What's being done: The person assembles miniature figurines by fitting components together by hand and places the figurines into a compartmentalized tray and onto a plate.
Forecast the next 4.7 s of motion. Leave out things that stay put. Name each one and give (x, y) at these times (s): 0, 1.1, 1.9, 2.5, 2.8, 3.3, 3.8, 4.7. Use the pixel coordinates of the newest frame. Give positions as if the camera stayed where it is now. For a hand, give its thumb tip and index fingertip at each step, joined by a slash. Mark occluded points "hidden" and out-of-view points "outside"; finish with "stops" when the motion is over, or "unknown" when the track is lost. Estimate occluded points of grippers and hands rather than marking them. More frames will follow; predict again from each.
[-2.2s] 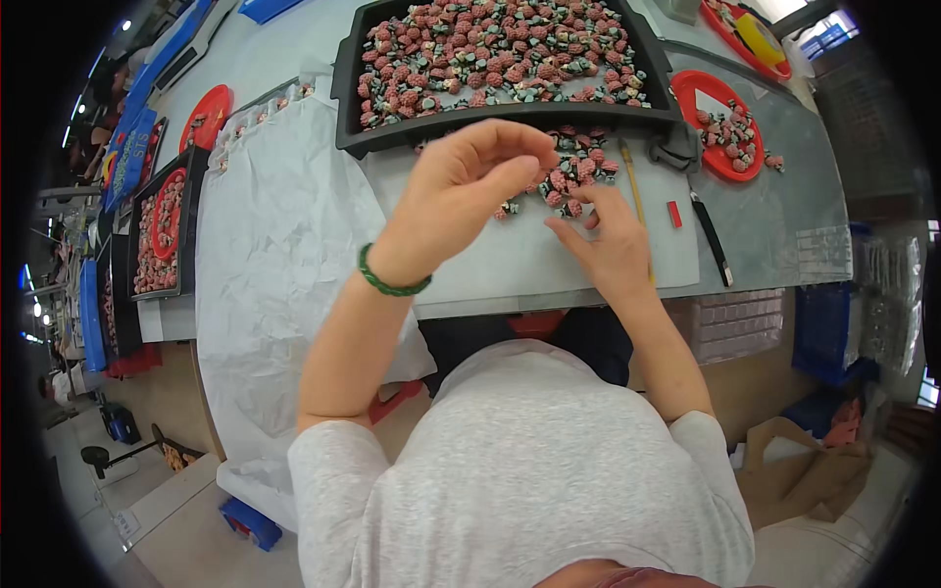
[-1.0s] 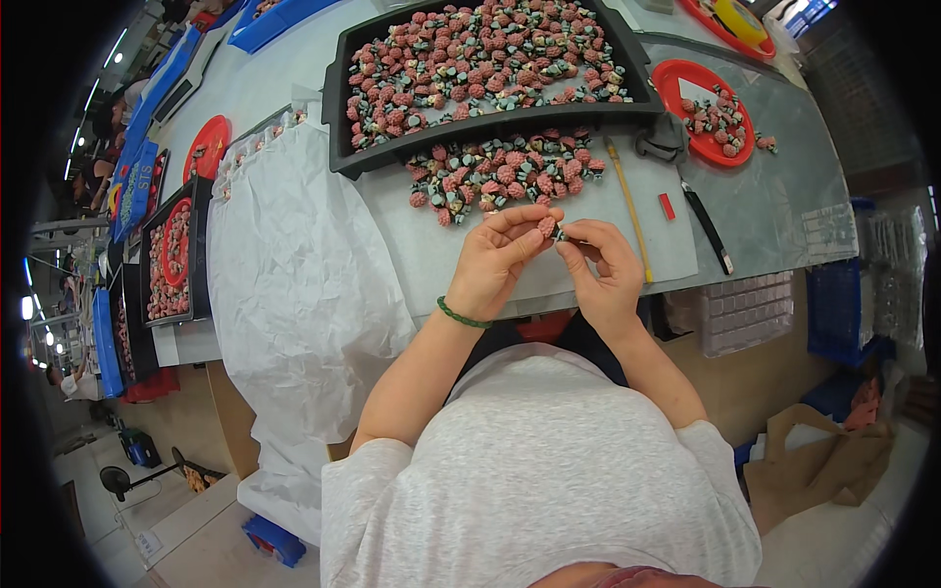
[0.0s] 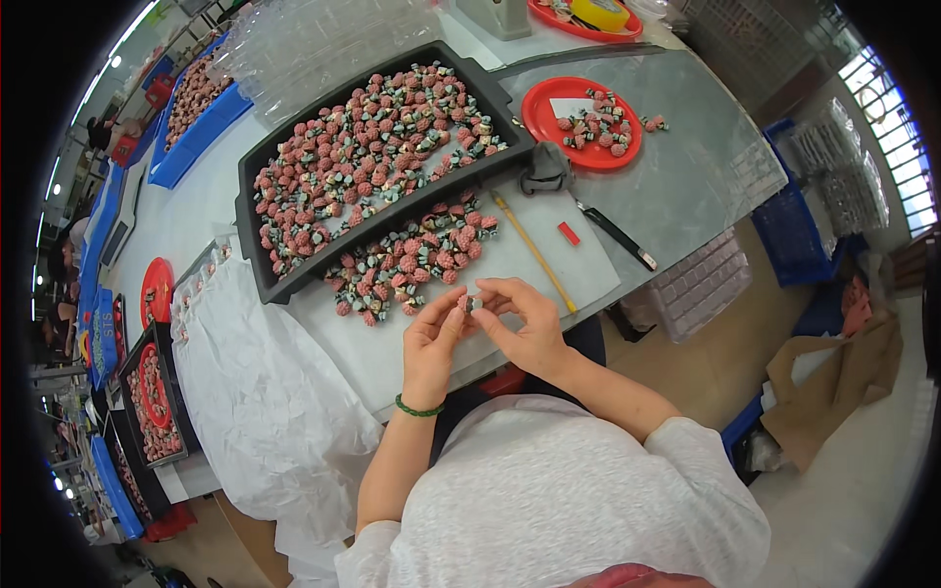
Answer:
pink and green miniature figurine: hidden hidden hidden (354, 276) (406, 305) (419, 325) (421, 325) hidden
left hand: (459, 309)/(462, 288) (157, 305)/(156, 306) (378, 278)/(379, 265) (372, 279)/(366, 271) (418, 301)/(414, 277) (424, 315)/(426, 293) (426, 316)/(432, 298) (397, 299)/(408, 283)
right hand: (481, 314)/(480, 282) (487, 318)/(478, 303) (477, 321)/(467, 305) (471, 315)/(463, 301) (453, 301)/(445, 281) (456, 317)/(451, 299) (455, 328)/(451, 305) (433, 261)/(427, 249)

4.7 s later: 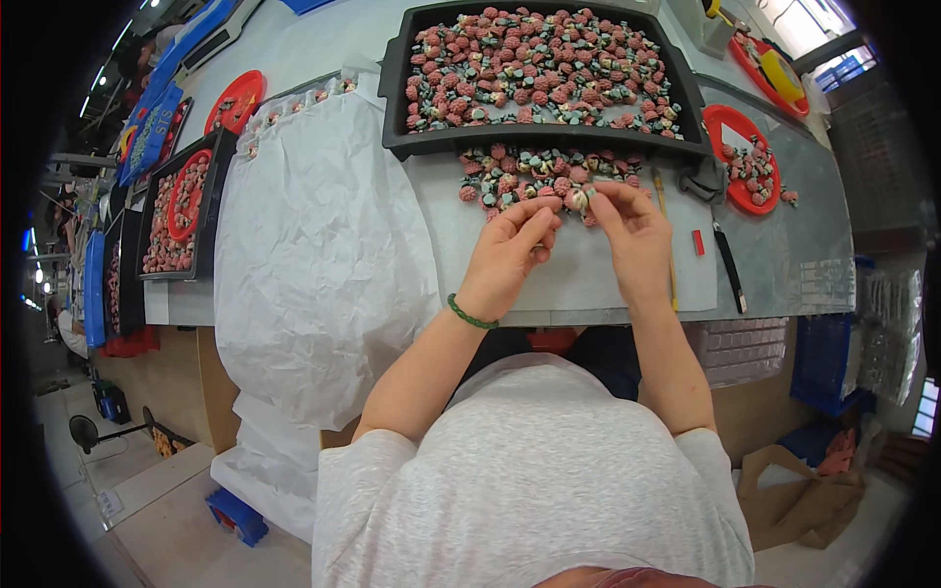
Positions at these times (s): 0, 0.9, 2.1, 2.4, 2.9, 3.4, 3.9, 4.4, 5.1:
pink and green miniature figurine: hidden (543, 239) (280, 130) hidden hidden hidden (274, 140) stops
pink and green miniature figurine: (578, 198) (571, 241) hidden hidden hidden hidden hidden hidden hidden
pink and green miniature figurine: hidden hidden hidden hidden hidden hidden (549, 194) (578, 240) (521, 237)
left hand: (544, 213)/(557, 204) (544, 226)/(561, 203) (305, 133)/(298, 123) (278, 136)/(267, 130) (281, 132)/(267, 127) (299, 132)/(273, 124) (434, 147)/(438, 129) (566, 232)/(577, 220) (506, 216)/(524, 208)
right hand: (597, 198)/(594, 185) (582, 257)/(596, 223) (522, 259)/(516, 248) (538, 256)/(533, 250) unknown

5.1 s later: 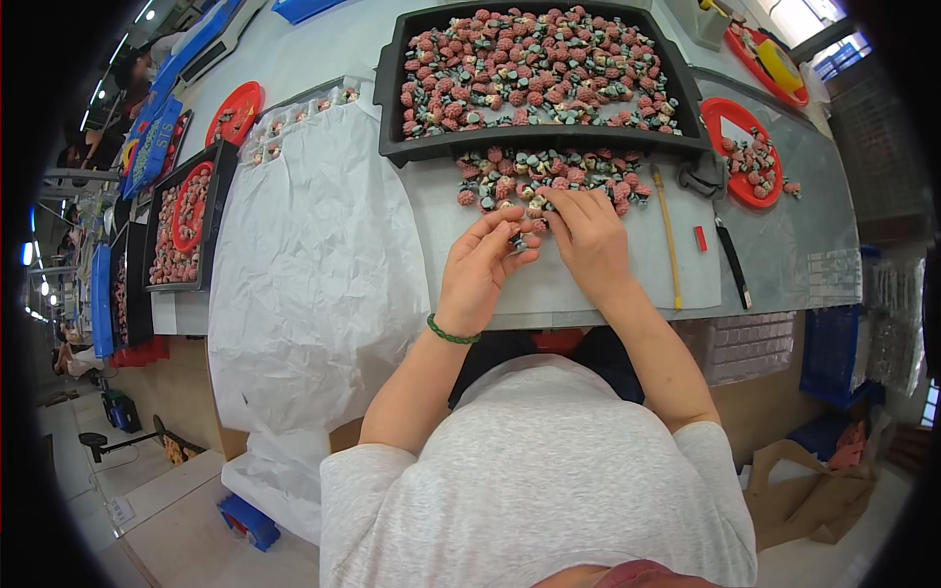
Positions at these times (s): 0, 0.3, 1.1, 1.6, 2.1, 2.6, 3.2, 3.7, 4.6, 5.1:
pink and green miniature figurine: (518, 241) (517, 252) (528, 236) (516, 233) (431, 199) hidden hidden (294, 143) stops
pink and green miniature figurine: (538, 206) (544, 221) (555, 238) (551, 240) (451, 190) hidden hidden hidden hidden hidden
left hand: (503, 220)/(521, 211) (523, 214)/(536, 214) (540, 237)/(552, 215) (537, 231)/(546, 210) (448, 198)/(442, 153) (308, 136)/(298, 135) (334, 120)/(304, 102) (544, 222)/(552, 193) (551, 253)/(553, 241) (551, 252)/(552, 240)
right hand: (559, 208)/(552, 190) (555, 238)/(561, 209) (566, 257)/(576, 220) (561, 249)/(558, 228) (533, 266)/(521, 247) (505, 300)/(504, 290) (525, 277)/(520, 261) (545, 251)/(554, 233) (550, 261)/(557, 239) unknown

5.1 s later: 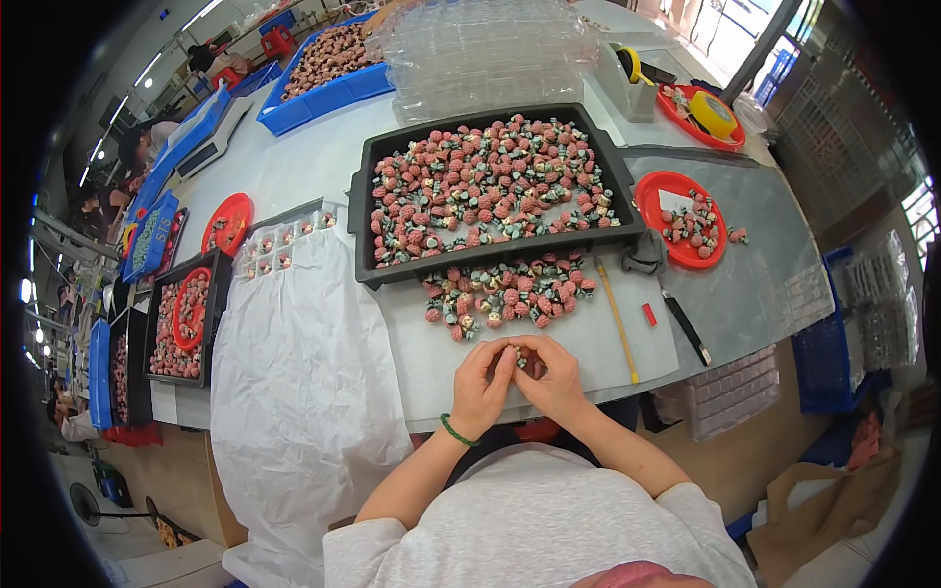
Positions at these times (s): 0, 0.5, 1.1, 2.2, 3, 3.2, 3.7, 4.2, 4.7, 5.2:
pink and green miniature figurine: (522, 357) (521, 357) (521, 357) (516, 360) (522, 360) (524, 361) (523, 360) (523, 360) (524, 363) (530, 337)

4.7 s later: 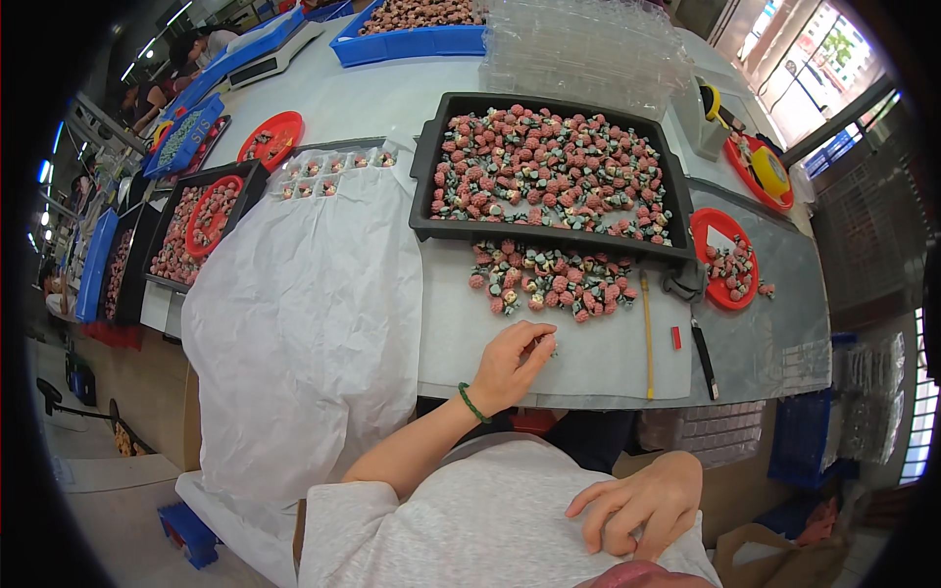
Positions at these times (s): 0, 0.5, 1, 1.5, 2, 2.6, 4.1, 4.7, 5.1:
pink and green miniature figurine: (553, 350) (567, 326) (561, 319) (556, 329) (555, 296) (557, 273) hidden (535, 336) (521, 339)
left hand: (551, 345)/(552, 331) (561, 326)/(567, 311) (555, 312)/(564, 301) (545, 310)/(561, 311) (541, 279)/(558, 276) (534, 249)/(567, 254) (563, 335)/(567, 327) (531, 320)/(545, 313) (530, 309)/(547, 312)
right hand: (645, 555)/(643, 550) (567, 337)/(569, 323) (569, 328)/(571, 316) (568, 340)/(568, 327) (521, 382)/(535, 364) (516, 378)/(514, 335) (566, 352)/(571, 344) (571, 305)/(579, 288) (570, 308)/(572, 289)

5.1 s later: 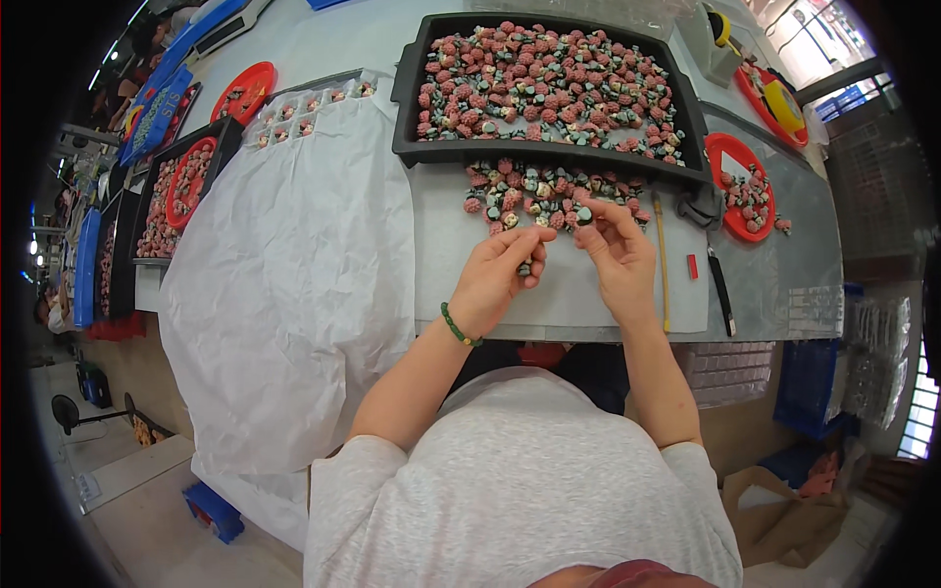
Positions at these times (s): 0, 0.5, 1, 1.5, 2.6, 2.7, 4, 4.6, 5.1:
pink and green miniature figurine: (525, 268) (534, 248) (548, 257) hidden hidden hidden hidden hidden hidden
pink and green miniature figurine: (584, 213) (572, 252) (577, 253) (561, 251) hidden hidden hidden hidden hidden
left hand: (534, 234)/(553, 237) (564, 247)/(568, 234) (549, 240)/(565, 220) (561, 258)/(563, 231) (312, 91)/(301, 93) (306, 102)/(297, 110) (365, 113)/(326, 109) (364, 116)/(323, 112) (356, 117)/(317, 113)
right hand: (578, 231)/(580, 210) (578, 268)/(578, 251) (586, 266)/(592, 248) (576, 269)/(578, 252) (574, 265)/(571, 250) (570, 266)/(568, 250) (457, 191)/(436, 144) (525, 254)/(513, 226) (548, 277)/(544, 251)

